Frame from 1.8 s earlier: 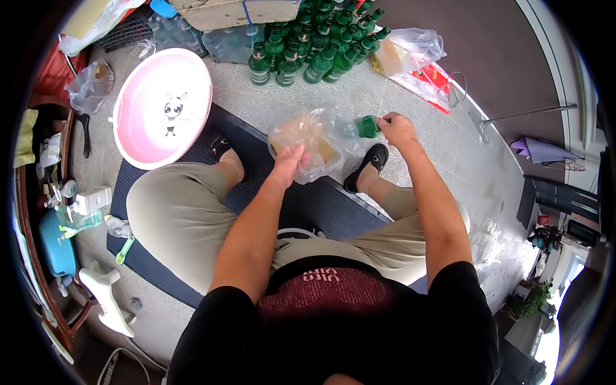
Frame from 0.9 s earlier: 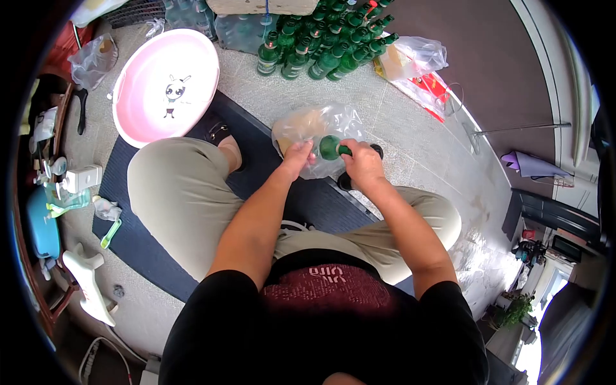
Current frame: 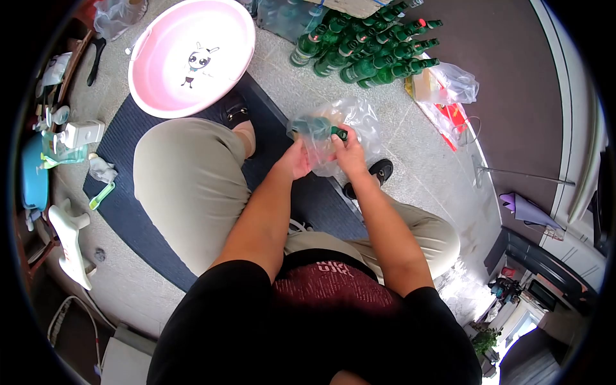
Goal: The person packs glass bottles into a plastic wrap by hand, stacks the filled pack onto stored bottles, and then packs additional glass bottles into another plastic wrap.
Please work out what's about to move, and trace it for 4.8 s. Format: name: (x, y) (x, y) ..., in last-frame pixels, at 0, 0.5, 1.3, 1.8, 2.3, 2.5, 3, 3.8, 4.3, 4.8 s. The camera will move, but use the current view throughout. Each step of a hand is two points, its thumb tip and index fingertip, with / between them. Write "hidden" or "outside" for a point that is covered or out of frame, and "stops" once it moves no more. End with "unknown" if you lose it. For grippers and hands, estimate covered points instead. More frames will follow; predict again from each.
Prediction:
green glass bottle: (333, 60) (333, 60) (333, 60) (333, 60) (369, 68) (424, 118) (366, 164) (365, 147) (341, 148) (321, 158)
left hand: (303, 133)/(321, 138) (313, 123)/(328, 124) (301, 114)/(313, 124) (284, 127)/(299, 133) (297, 135)/(309, 139) (291, 132)/(308, 138) (293, 124)/(316, 151) (298, 123)/(322, 149) (293, 124)/(311, 141) (289, 142)/(293, 141)
right hand: (333, 139)/(339, 129) (346, 135)/(359, 121) (334, 142)/(341, 152) (355, 63)/(375, 53) (387, 65)/(400, 64) (479, 126)/(483, 124) (391, 178)/(402, 172) (398, 154)/(408, 150) (345, 149)/(355, 143) (337, 159)/(345, 153)

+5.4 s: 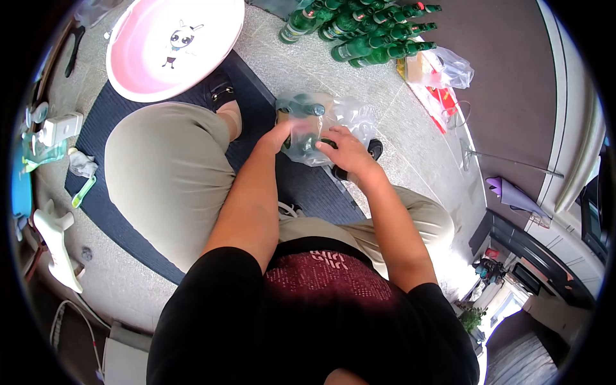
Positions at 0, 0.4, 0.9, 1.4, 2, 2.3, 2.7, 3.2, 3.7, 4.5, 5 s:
green glass bottle: (310, 144) (306, 144) (305, 150) stops
green glass bottle: (353, 48) (353, 48) (353, 48) (353, 48) (353, 48) (355, 51) (414, 92) (358, 156) (358, 146) (361, 148) (329, 134)
left hand: (307, 123)/(311, 124) (317, 126)/(311, 125) (317, 135)/(317, 132) (311, 142)/(311, 137) (311, 136)/(309, 136) (297, 127)/(297, 130) (294, 116)/(301, 121) (296, 102)/(305, 123) (288, 102)/(307, 120) (296, 97)/(320, 120) (253, 122)/(260, 129)
right hand: (321, 146)/(326, 136) (320, 139)/(330, 139) (324, 135)/(326, 138) (312, 134)/(317, 139) (378, 59)/(392, 57) (367, 46)/(382, 47) (459, 107)/(463, 106) (392, 182)/(400, 176) (398, 149)/(399, 150) (411, 162)/(406, 163) (345, 145)/(350, 135)

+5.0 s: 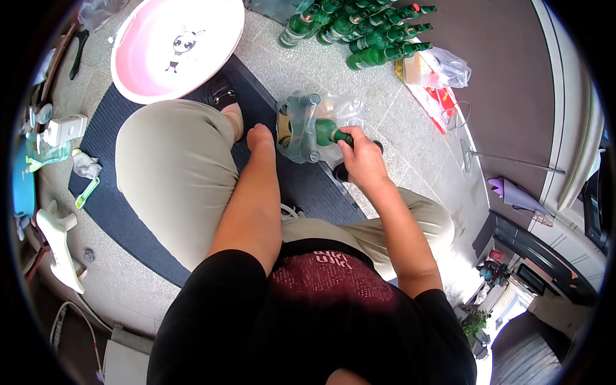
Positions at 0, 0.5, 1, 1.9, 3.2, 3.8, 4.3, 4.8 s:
clear plastic wrap: (320, 123) (317, 123) (314, 124) (325, 125) (365, 123) (373, 128) (363, 99) (366, 89)
green glass bottle: (327, 133) (306, 133) (300, 128) (310, 128) (308, 137) stops
left hand: (255, 125)/(261, 132) (290, 130)/(287, 124) (290, 139)/(287, 122) (283, 126)/(279, 122) (277, 124)/(277, 127) (287, 135)/(284, 132) (293, 122)/(300, 130) (287, 107)/(306, 118)
right hand: (342, 143)/(347, 133) (315, 140)/(318, 127) (315, 124)/(320, 127) (327, 129)/(319, 128) (325, 121)/(321, 123) (329, 115)/(322, 119) (316, 108)/(307, 122) (311, 106)/(310, 113)

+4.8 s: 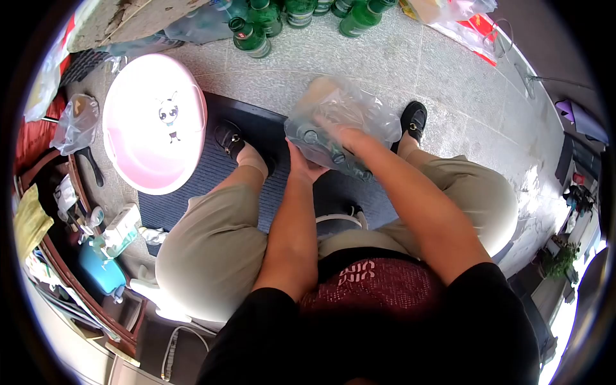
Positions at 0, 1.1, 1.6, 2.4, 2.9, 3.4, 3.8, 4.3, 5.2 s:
clear plastic wrap: (340, 121) (342, 131) (342, 134) (346, 155) (346, 134) (349, 140) (352, 162) (346, 156) (349, 150)
green glass bottle: (362, 17) (362, 17) (362, 17) (362, 17) (360, 18) (386, 47) (409, 171) (375, 172) (374, 180)
left hand: (291, 132)/(320, 129) (278, 133)/(308, 124) (272, 134)/(290, 129) (299, 145)/(291, 130) (290, 95)/(297, 99) (293, 98)/(299, 95) (292, 119)/(299, 109) (303, 133)/(310, 123) (336, 132)/(337, 125)
right hand: (315, 121)/(322, 120) (308, 146)/(308, 146) (336, 139)/(333, 144) (334, 162)/(332, 165) (361, 6)/outside (412, 51)/(424, 40) (467, 265)/(479, 241) (404, 240)/(414, 224) (401, 249)/(400, 243)

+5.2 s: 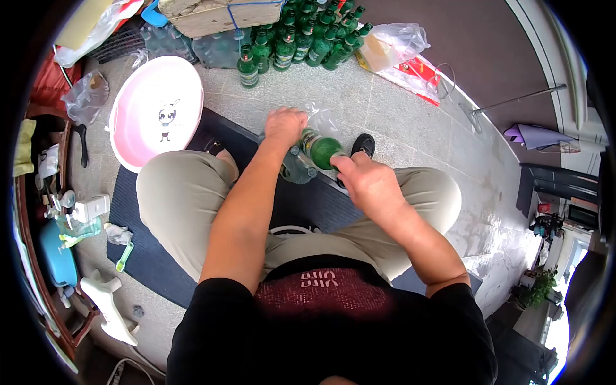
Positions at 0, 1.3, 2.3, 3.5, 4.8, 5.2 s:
clear plastic wrap: (306, 142) (298, 137) (294, 139) stops
green glass bottle: (323, 151) (310, 139) (303, 115) stops
left hand: (297, 126)/(299, 124) (317, 140)/(321, 140) (310, 135)/(312, 130) (295, 129)/(312, 128) (315, 122)/(296, 125) (323, 137)/(319, 134)
right hand: (345, 175)/(342, 164) (330, 131)/(332, 121) (326, 136)/(329, 131) (316, 136)/(321, 136) (328, 117)/(333, 120) (327, 122)/(331, 123)

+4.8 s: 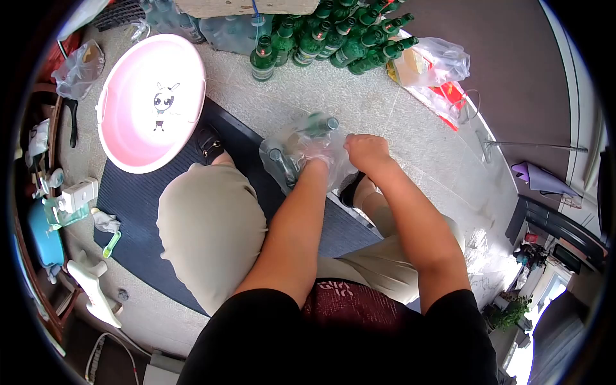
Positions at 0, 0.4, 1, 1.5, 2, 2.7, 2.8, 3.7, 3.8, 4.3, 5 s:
clear plastic wrap: (305, 152) (303, 153) (313, 156) (309, 161) (309, 177) (308, 171) (308, 169) (325, 170) (325, 169) (300, 173) (311, 178)
green glass bottle: (263, 60) (263, 60) (263, 60) (285, 72) (345, 185) (344, 170) (336, 180) (344, 199) (346, 195) (335, 179) (328, 170)
left hand: (331, 138)/(308, 134) (337, 159)/(333, 153) (334, 167)/(335, 162) (332, 173)/(333, 167) (273, 178)/(271, 168) (295, 173)/(299, 166) (296, 172)/(299, 164) (318, 154)/(319, 152) (321, 151)/(319, 149) (320, 151)/(320, 152) (330, 155)/(326, 151)
right hand: (349, 145)/(354, 147) (346, 148)/(350, 148) (308, 72)/(319, 51) (294, 62)/(312, 53) (370, 217)/(387, 200) (381, 179)/(392, 173) (365, 210)/(376, 192) (389, 255)/(386, 248) (395, 251)/(385, 243) (364, 209)/(363, 192) (332, 194)/(345, 177)

